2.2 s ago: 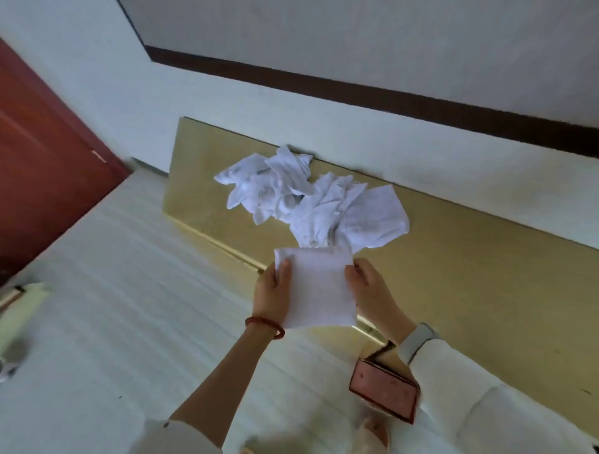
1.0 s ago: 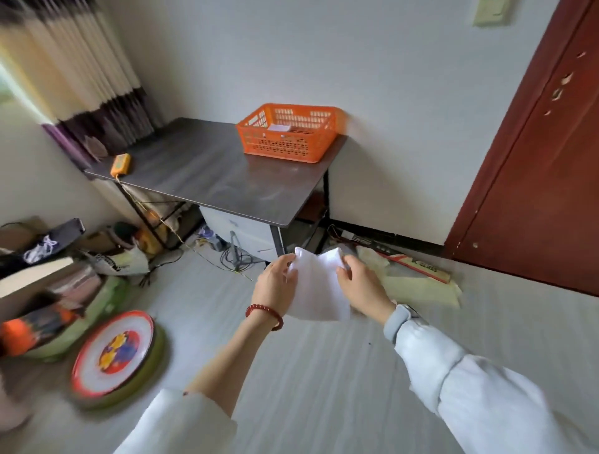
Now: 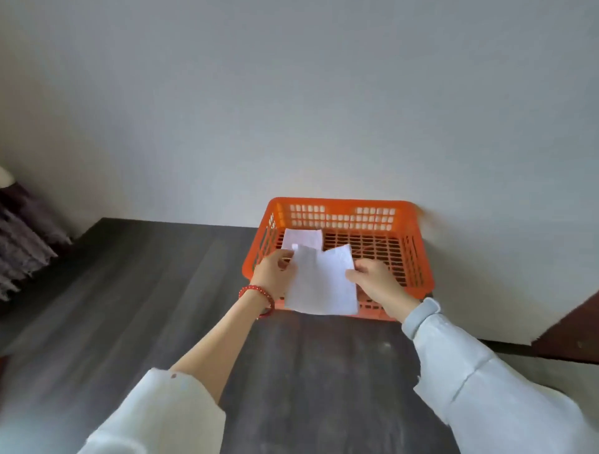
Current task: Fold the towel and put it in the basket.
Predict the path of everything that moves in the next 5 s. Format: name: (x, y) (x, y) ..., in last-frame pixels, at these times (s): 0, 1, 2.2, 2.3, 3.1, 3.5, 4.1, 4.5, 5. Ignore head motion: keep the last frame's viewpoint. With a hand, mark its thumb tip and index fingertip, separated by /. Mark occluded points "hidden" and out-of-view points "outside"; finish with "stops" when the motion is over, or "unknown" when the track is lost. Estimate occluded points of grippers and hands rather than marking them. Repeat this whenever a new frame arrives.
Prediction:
small white towel: (321, 281) (329, 234) (306, 245) (308, 245) (308, 245) hidden hidden hidden hidden
left hand: (293, 261)/(295, 251) (314, 218)/(313, 216) (292, 232)/(293, 216) (288, 226)/(290, 211) outside unknown
right hand: (350, 273)/(348, 282) (337, 211)/(332, 212) (316, 222)/(314, 216) (317, 217)/(314, 217) unknown

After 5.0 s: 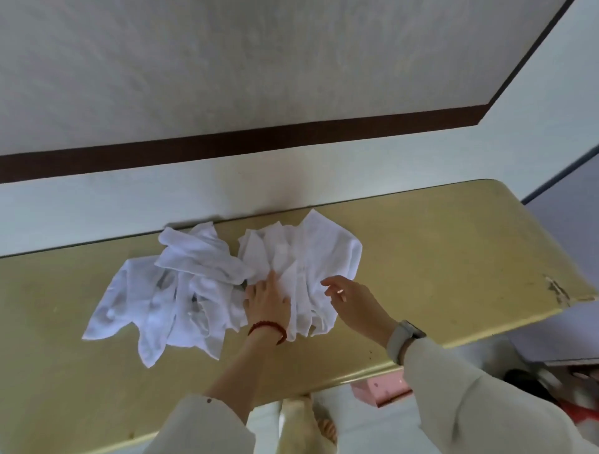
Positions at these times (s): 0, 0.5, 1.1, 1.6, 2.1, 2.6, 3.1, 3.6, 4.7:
small white towel: (278, 267) (293, 265) (472, 164) (493, 183) (463, 233) (441, 286) (434, 287) stops
left hand: (284, 293)/(269, 270) (283, 214)/(292, 214) (550, 92)/(530, 111) (506, 111)/(502, 114) (461, 232)/(452, 236) (423, 253)/(425, 251) (407, 241)/(409, 243) (403, 238)/(403, 240) (437, 248)/(434, 249)
right hand: (335, 290)/(321, 281) (312, 239)/(312, 237) (511, 150)/(518, 118) (576, 161)/(580, 165) (535, 265)/(525, 263) (511, 275)/(499, 274) (499, 263)/(492, 261) (499, 266)/(490, 263) (461, 254)/(455, 256)

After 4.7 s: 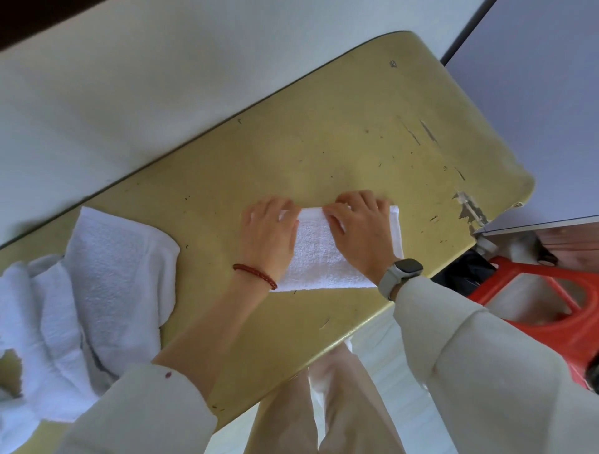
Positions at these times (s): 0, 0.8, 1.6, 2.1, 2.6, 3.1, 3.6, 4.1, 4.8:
small white towel: (318, 249) (318, 248) (321, 244) (317, 245) (321, 244) (323, 245) (321, 243) (327, 243) (330, 242)
left hand: (291, 217)/(294, 212) (289, 229)/(289, 214) (289, 202)/(293, 207) (242, 214)/(243, 211) (251, 209)/(252, 210) (249, 209)/(249, 212) (247, 207)/(243, 199) (302, 244)/(301, 216) (302, 244)/(299, 216)
right hand: (332, 210)/(328, 213) (343, 218)/(341, 204) (342, 198)/(338, 202) (316, 209)/(310, 204) (337, 204)/(334, 205) (398, 209)/(395, 209) (388, 210)/(384, 195) (358, 232)/(356, 215) (401, 234)/(401, 237)

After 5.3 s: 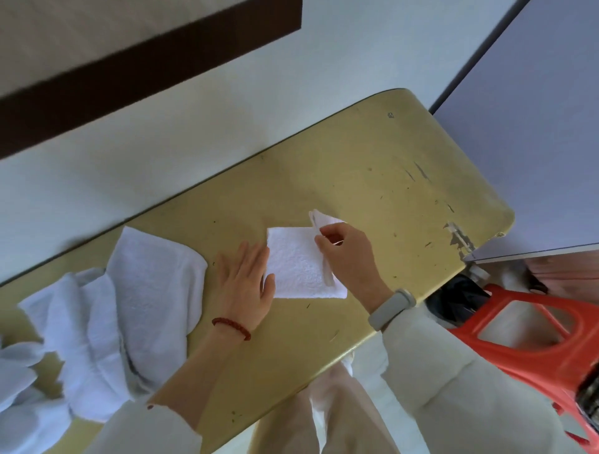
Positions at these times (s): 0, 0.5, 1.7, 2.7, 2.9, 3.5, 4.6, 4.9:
small white towel: (304, 260) (302, 255) (295, 258) (293, 257) (294, 262) (284, 271) outside hidden
left hand: (270, 274)/(265, 253) (259, 279)/(261, 263) (263, 274)/(261, 280) (250, 267)/(251, 270) (251, 266)/(251, 268) (240, 256)/(249, 261) unknown
right hand: (320, 233)/(318, 228) (273, 250)/(273, 247) (301, 262)/(301, 236) (305, 227)/(310, 220) (308, 236)/(315, 236) (282, 253)/(278, 254) outside unknown

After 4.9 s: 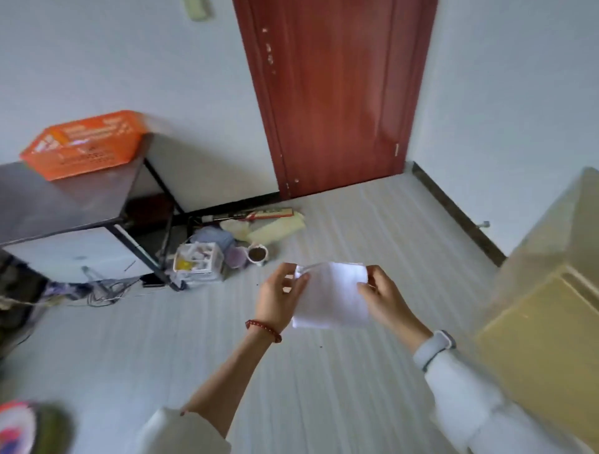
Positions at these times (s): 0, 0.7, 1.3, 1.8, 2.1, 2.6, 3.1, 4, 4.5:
small white towel: (330, 295) (109, 202) (7, 174) (20, 138) (45, 130) (71, 147) (70, 147) outside hidden
left hand: (305, 275)/(302, 276) (91, 208)/(87, 203) outside (11, 138)/(14, 142) (33, 126)/(38, 130) (60, 144)/(59, 145) (68, 147)/(65, 143) outside/(3, 107) (79, 142)/(94, 137)
right hand: (361, 286)/(354, 280) (127, 189)/(121, 185) (20, 157)/(19, 157) (35, 127)/(38, 128) (57, 125)/(58, 123) (80, 140)/(82, 138) (74, 146)/(75, 140) (23, 111)/(28, 112) (90, 156)/(100, 156)

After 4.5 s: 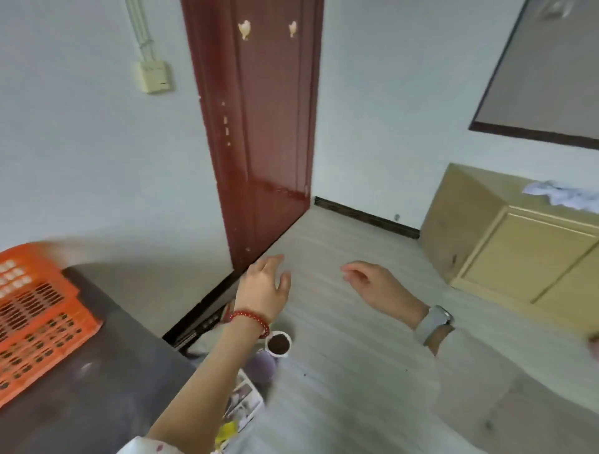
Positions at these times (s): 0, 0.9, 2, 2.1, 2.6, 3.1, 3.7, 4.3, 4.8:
left hand: (286, 270)/(280, 255) outside outside outside outside outside outside outside outside
right hand: (348, 274)/(340, 271) outside outside outside outside outside outside outside outside

